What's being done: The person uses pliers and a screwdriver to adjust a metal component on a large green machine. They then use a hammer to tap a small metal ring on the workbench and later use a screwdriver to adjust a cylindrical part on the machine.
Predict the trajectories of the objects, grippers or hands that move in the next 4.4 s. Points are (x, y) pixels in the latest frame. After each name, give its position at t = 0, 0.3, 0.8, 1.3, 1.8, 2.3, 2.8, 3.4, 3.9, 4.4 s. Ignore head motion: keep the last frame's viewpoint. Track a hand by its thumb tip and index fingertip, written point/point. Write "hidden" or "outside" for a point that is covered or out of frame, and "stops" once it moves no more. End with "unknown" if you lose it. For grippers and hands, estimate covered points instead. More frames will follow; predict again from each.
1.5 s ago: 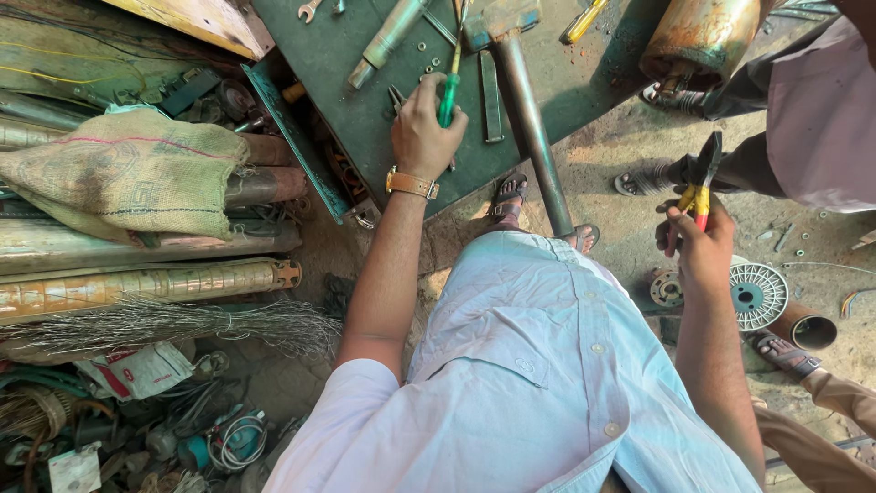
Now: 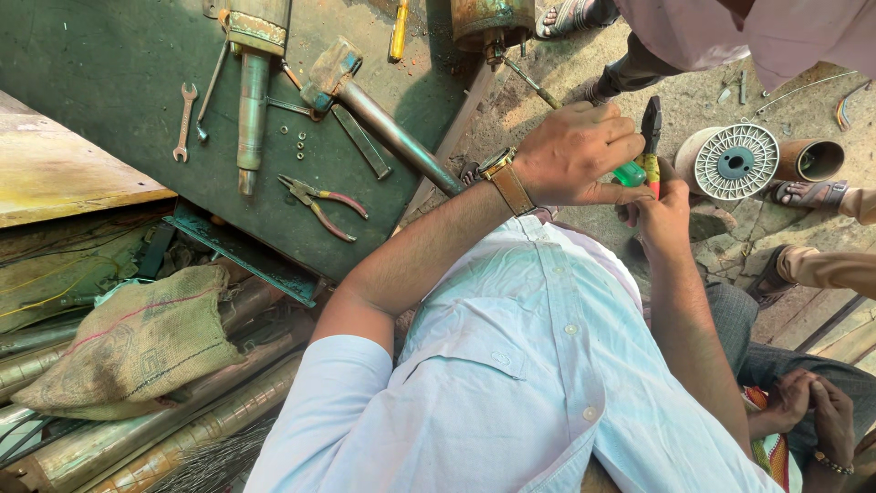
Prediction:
green-handled screwdriver: (575, 123) (572, 126) (586, 120) (577, 112) (547, 109) (571, 111) (570, 110) (571, 106) stops
pliers with yellow and red grips: (649, 155) (649, 151) (653, 148) (655, 146) (653, 145) (654, 149) (664, 195) (668, 190) (670, 193) (687, 187)
left hand: (645, 201)/(632, 146) (646, 200)/(627, 149) (660, 207)/(648, 151) (649, 191)/(632, 141) (625, 180)/(604, 135) (639, 189)/(626, 145) (619, 171)/(630, 134) (611, 160)/(629, 132) (615, 154)/(630, 130) (605, 142)/(622, 123)
right hand: (631, 187)/(629, 163) (630, 184)/(630, 163) (633, 173)/(634, 157) (638, 181)/(635, 158) (635, 174)/(637, 154) (635, 175)/(635, 157) (640, 180)/(668, 177) (635, 170)/(658, 173) (639, 166)/(664, 177) (642, 164)/(663, 172)

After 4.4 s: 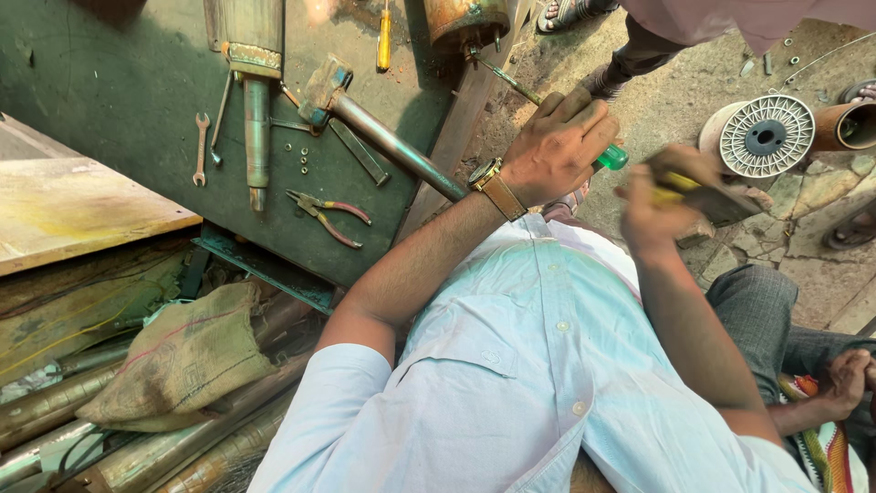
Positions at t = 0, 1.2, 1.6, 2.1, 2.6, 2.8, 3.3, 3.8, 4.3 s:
green-handled screwdriver: (550, 111) (534, 118) (516, 122) (520, 126) (511, 131) (503, 134) (498, 148) (547, 178) (415, 121)
pliers with yellow and red grips: (680, 190) (650, 223) (593, 190) (619, 231) (595, 232) (562, 221) (567, 255) (624, 238) (524, 145)
left hand: (590, 150)/(604, 130) (569, 160)/(580, 137) (558, 175)/(565, 153) (546, 182)/(564, 163) (549, 196)/(553, 174) (540, 195)/(543, 172) (532, 210)/(534, 199) (583, 203)/(580, 185) (432, 112)/(430, 93)
right hand: (631, 170)/(653, 176) (607, 178)/(632, 192) (587, 186)/(610, 189) (584, 195)/(606, 202) (569, 207)/(592, 223) (559, 210)/(572, 226) (553, 228)/(573, 237) (595, 223)/(614, 224) (522, 169)/(518, 150)

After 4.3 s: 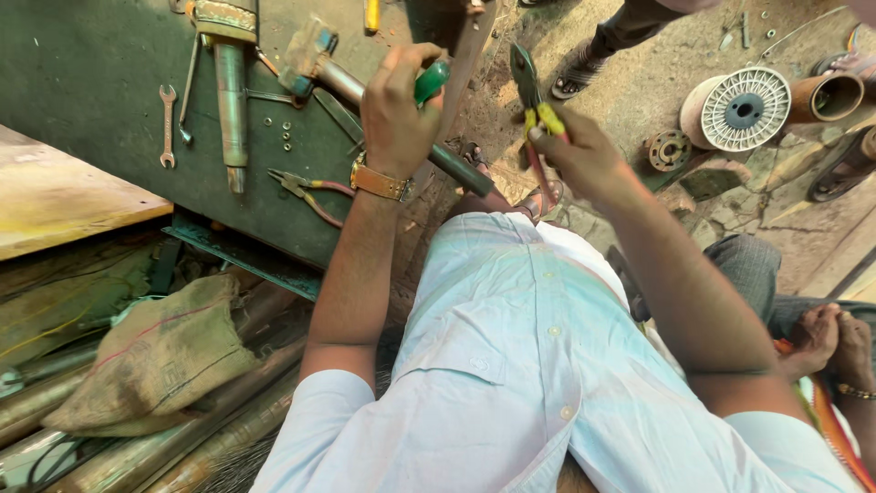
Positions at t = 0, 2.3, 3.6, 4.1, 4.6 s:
green-handled screwdriver: (423, 86) hidden hidden (447, 37) (448, 41)
pliers with yellow and red grips: (538, 112) (653, 34) (557, 72) (543, 68) (532, 76)
right hand: (537, 139)/(531, 119) (669, 80)/(670, 69) (564, 94)/(548, 66) (548, 91)/(533, 42) (521, 107)/(520, 88)

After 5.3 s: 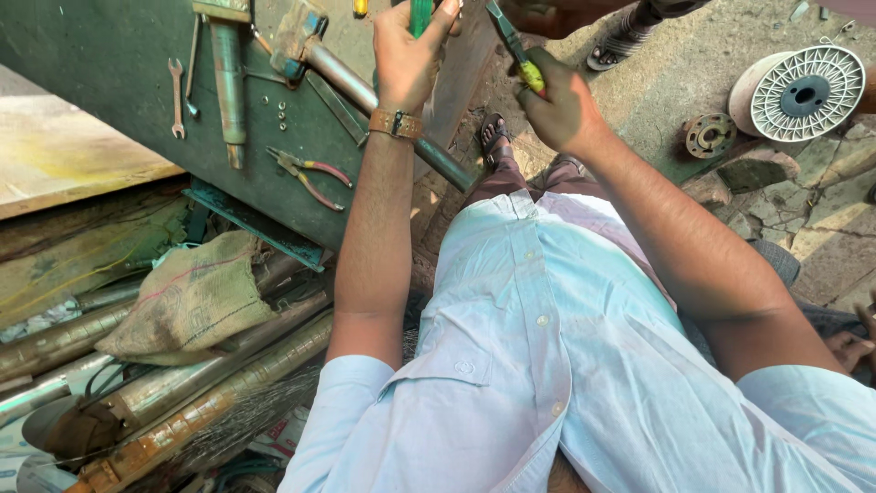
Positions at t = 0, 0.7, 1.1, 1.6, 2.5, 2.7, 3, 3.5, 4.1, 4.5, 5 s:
green-handled screwdriver: (420, 19) (427, 14) (425, 16) (423, 23) (427, 62) (405, 45) outside outside (316, 71) (294, 180) (235, 223)
pliers with yellow and red grips: (527, 68) (514, 56) (520, 57) (543, 82) (521, 98) (514, 104) (495, 128) (527, 161) (599, 192) (577, 167) (511, 162)
left hand: (453, 2)/(451, 30) (457, 2)/(460, 17) (457, 2)/(457, 26) (457, 8)/(449, 20) (454, 42)/(445, 28) (421, 16)/outside outside outside (340, 46)/(334, 69) (300, 160)/(319, 162) (197, 255)/(245, 207)
right hand: (519, 86)/(519, 69) (508, 78)/(504, 41) (517, 81)/(512, 56) (536, 110)/(528, 85) (515, 127)/(495, 100) (510, 129)/(493, 108) (488, 148)/(476, 133) (518, 182)/(515, 158) (593, 216)/(592, 185) (575, 203)/(573, 167) (525, 200)/(508, 145)

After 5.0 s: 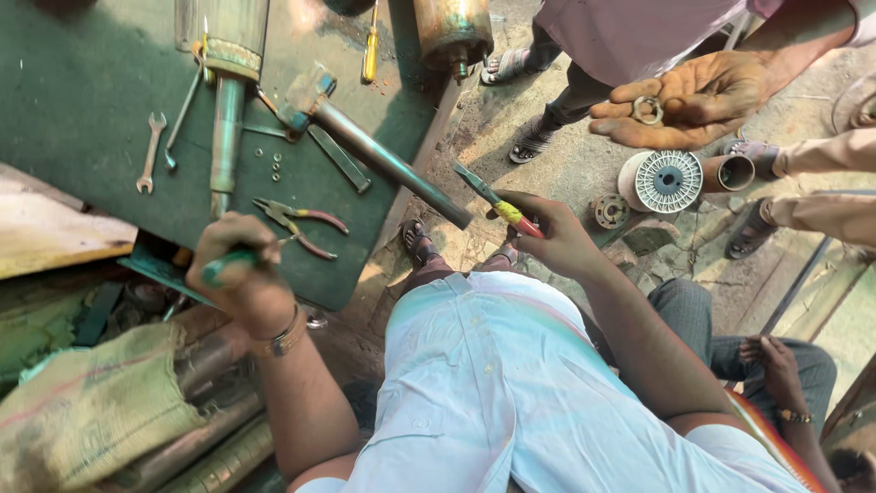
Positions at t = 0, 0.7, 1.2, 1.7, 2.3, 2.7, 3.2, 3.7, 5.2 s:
green-handled screwdriver: (239, 263) (173, 269) (134, 288) (63, 146) (138, 141) (145, 135) stops
pliers with yellow and red grips: (502, 207) (290, 171) (158, 144) stops
small metal ring: (647, 111) (647, 111) (647, 111) (647, 111) (647, 111) (638, 135) (510, 195) (383, 255) (380, 275)
left hand: (224, 277)/(265, 239) (56, 297)/(136, 287) (13, 322)/(69, 312) (84, 131)/(73, 106) (200, 138)/(206, 119) (361, 186)/(365, 168) (368, 213)/(371, 202) (442, 236)/(430, 224) (440, 256)/(445, 225)
right hand: (515, 240)/(496, 194) (343, 203)/(306, 160) (274, 169)/(242, 139) (511, 235)/(511, 214) (557, 232)/(561, 217) (622, 151)/(635, 133) (560, 170)/(555, 179) (473, 211)/(461, 204) (478, 254)/(491, 238)

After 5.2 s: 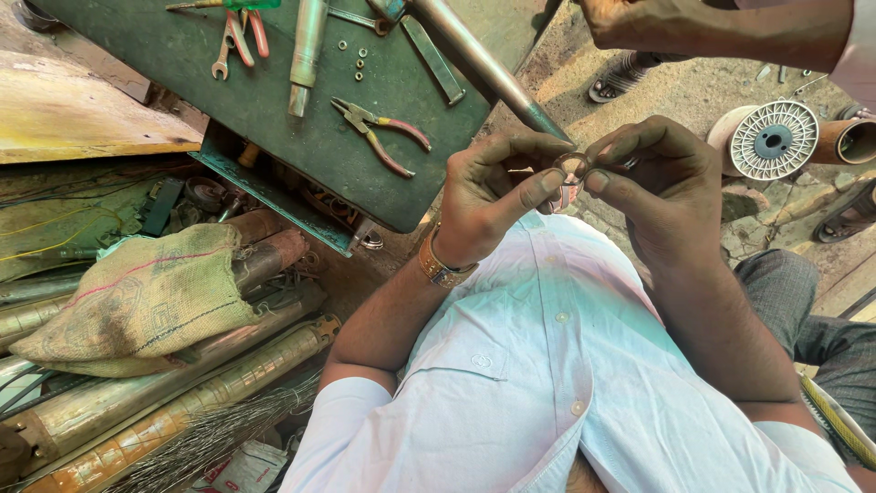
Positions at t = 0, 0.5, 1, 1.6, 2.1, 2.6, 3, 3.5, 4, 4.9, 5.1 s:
steel-handled hammer: (472, 58) (472, 58) (472, 58) (482, 43) (504, 43) (532, 110) (506, 122) (508, 124) (518, 124) (527, 112) (506, 122)
small metal ring: (571, 168) (559, 157) (565, 134) (425, 86) (450, 63) (464, 60) (470, 63) stops
left hand: (550, 180)/(560, 144) (561, 173)/(560, 146) (562, 149)/(560, 121) (415, 83)/(411, 79) (433, 64)/(433, 65) (445, 57)/(445, 67) stops
right hand: (593, 183)/(614, 165) (584, 172)/(602, 154) (601, 172)/(612, 152) (526, 113)/(544, 60) (527, 109)/(541, 94) (533, 145)/(553, 116) (516, 161)/(535, 131) (518, 163)/(538, 135) (526, 160)/(545, 132) (533, 163)/(555, 130) (522, 177)/(542, 139)

